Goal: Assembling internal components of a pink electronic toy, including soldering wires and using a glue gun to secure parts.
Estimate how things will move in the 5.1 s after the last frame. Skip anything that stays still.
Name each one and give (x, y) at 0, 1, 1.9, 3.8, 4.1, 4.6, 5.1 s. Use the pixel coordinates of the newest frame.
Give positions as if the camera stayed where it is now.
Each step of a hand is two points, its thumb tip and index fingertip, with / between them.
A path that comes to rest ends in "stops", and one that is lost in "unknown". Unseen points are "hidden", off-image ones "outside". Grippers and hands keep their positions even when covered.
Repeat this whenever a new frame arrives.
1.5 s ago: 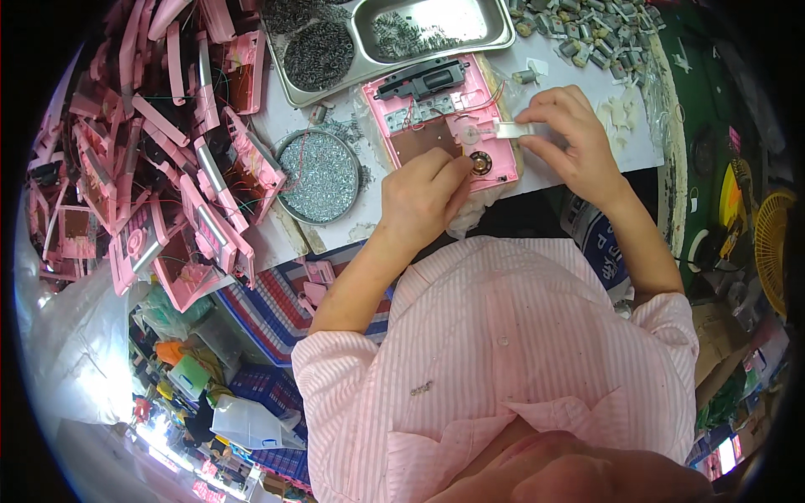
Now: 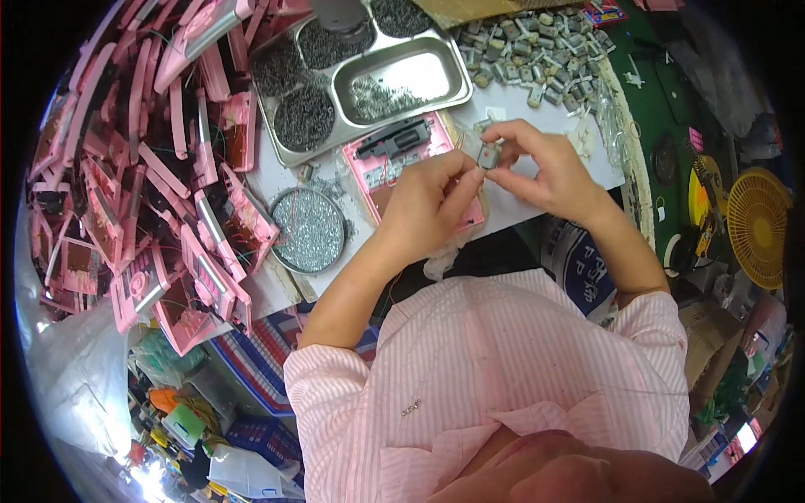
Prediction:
small silver motor: (489, 155) (568, 170) (498, 210) (499, 198) (509, 169) (443, 151) (440, 151)
thin red wire: (389, 168) (389, 168) (389, 168) hidden hidden (402, 166) (405, 148)
left hand: (477, 178)/(471, 181) outside (465, 242)/(461, 219) (447, 175)/(435, 156) (448, 172)/(441, 167) (405, 180)/(397, 178) (411, 162)/(407, 159)
right hand: (499, 175)/(490, 138) (568, 189)/(568, 157) (508, 227)/(491, 187) (500, 212)/(501, 191) (516, 179)/(511, 156) (454, 153)/(446, 134) (453, 149)/(447, 135)

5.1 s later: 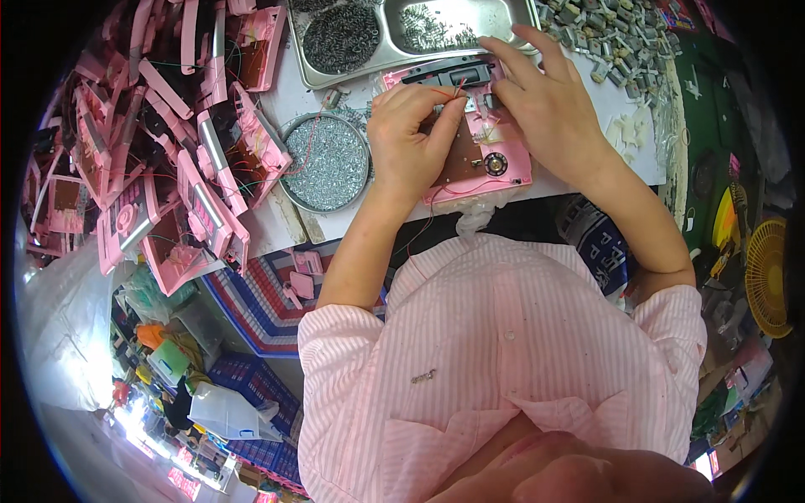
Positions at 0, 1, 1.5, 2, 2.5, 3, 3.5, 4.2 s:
black soldering iron: hidden hidden hidden hidden hidden (736, 219) (711, 191) (585, 164)
thin red wire: (458, 88) (480, 107) (480, 109) (498, 110) (488, 103) (478, 97) (497, 98) (503, 105)
left hand: (460, 105)/(455, 101) (460, 120)/(460, 106) (453, 136)/(447, 125) (489, 116)/(492, 96) (476, 115)/(477, 107) (465, 102)/(463, 94) (483, 104)/(481, 94) (492, 114)/(488, 102)
right hand: (507, 102)/(504, 86) (491, 113)/(492, 102) (473, 116)/(471, 104) (504, 123)/(505, 108) (567, 140)/(578, 122) (739, 225)/(738, 228) (713, 224)/(718, 197) (567, 168)/(578, 149)

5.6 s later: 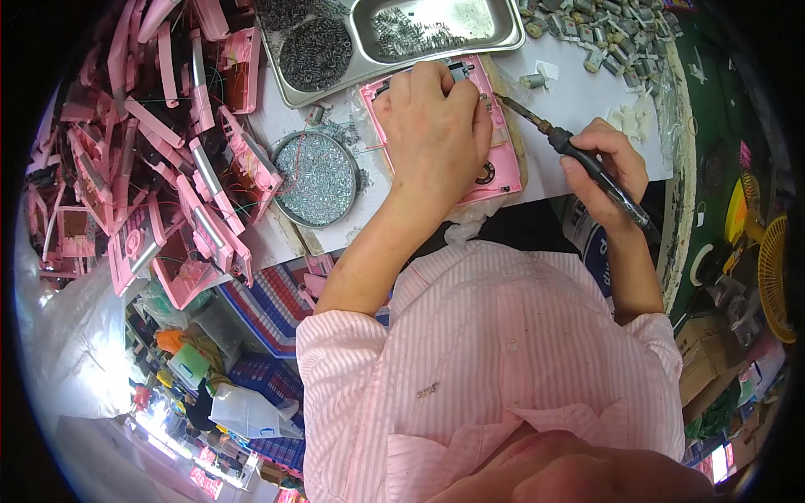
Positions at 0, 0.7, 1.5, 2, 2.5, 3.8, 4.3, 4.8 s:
black soldering iron: (580, 156) (572, 160) (575, 163) (581, 163) (582, 163) (593, 143) (509, 88) (556, 100)
left hand: (481, 108)/(472, 99) (480, 104)/(471, 98) (477, 102)/(465, 97) (478, 103)/(467, 97) (477, 103)/(466, 97) (408, 140)/(402, 130) (456, 120)/(452, 114) (439, 109)/(431, 109)
right hand: (563, 161)/(573, 139) (550, 160)/(560, 139) (554, 159)/(566, 142) (565, 159)/(574, 145) (562, 158)/(571, 142) (571, 142)/(586, 122) (471, 104)/(462, 52) (524, 107)/(520, 73)

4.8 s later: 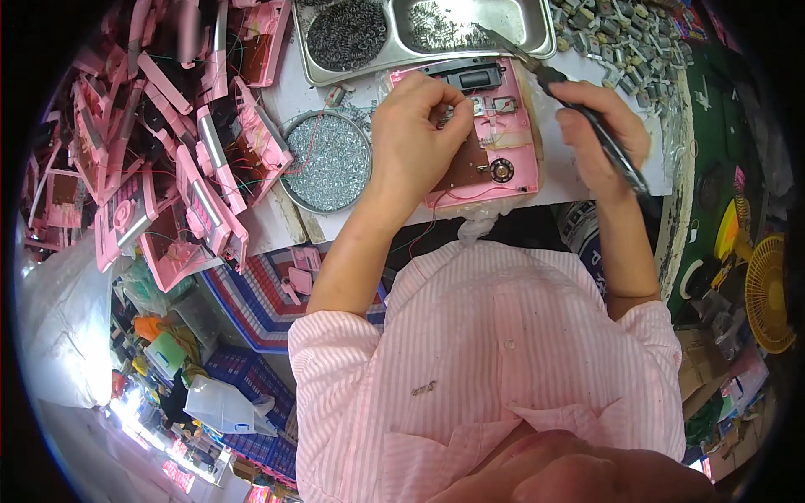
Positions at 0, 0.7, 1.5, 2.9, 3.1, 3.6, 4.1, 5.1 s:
black soldering iron: (582, 111) (568, 147) (571, 147) (574, 148) (602, 162) (615, 160) (633, 165) (596, 201)
right hand: (552, 113)/(554, 81) (552, 153)/(549, 128) (554, 154)/(553, 131) (557, 156)/(556, 133) (586, 168)/(589, 145) (601, 164)/(607, 141) (618, 167)/(625, 146) (584, 206)/(586, 195)

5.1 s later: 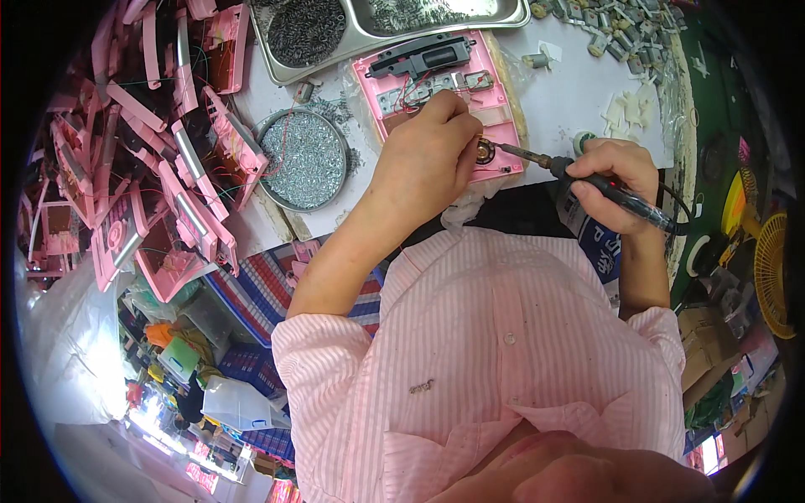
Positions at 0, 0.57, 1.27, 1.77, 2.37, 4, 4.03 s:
black soldering iron: (589, 177) (585, 175) (609, 170) (595, 179) (589, 179) hidden hidden
left hand: (474, 143)/(477, 130) (475, 143)/(478, 131) (476, 137)/(482, 122) (480, 151)/(483, 134) (475, 144)/(485, 133) (463, 162)/(472, 148) (463, 161)/(474, 147)
right hand: (577, 184)/(577, 171) (571, 179)/(570, 166) (597, 176)/(598, 160) (582, 185)/(583, 169) (573, 187)/(573, 170) (556, 173)/(556, 145) (518, 172)/(515, 139)

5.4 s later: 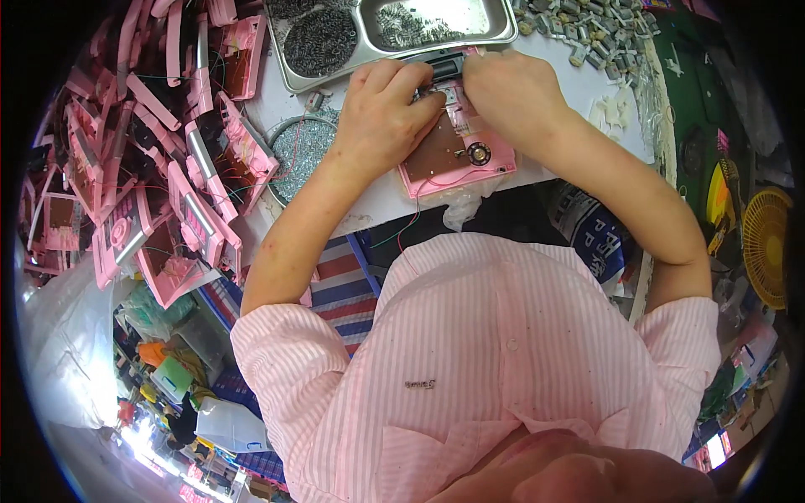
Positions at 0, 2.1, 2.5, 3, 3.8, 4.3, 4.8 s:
pink plastic back cover: hidden hidden (458, 78) (453, 115) (441, 121) stops
left hand: (434, 114)/(444, 101) (402, 118)/(410, 73) (375, 91)/(396, 58) (437, 164)/(383, 97) (419, 175)/(379, 135) (372, 170)/(353, 147) (330, 163)/(325, 175)

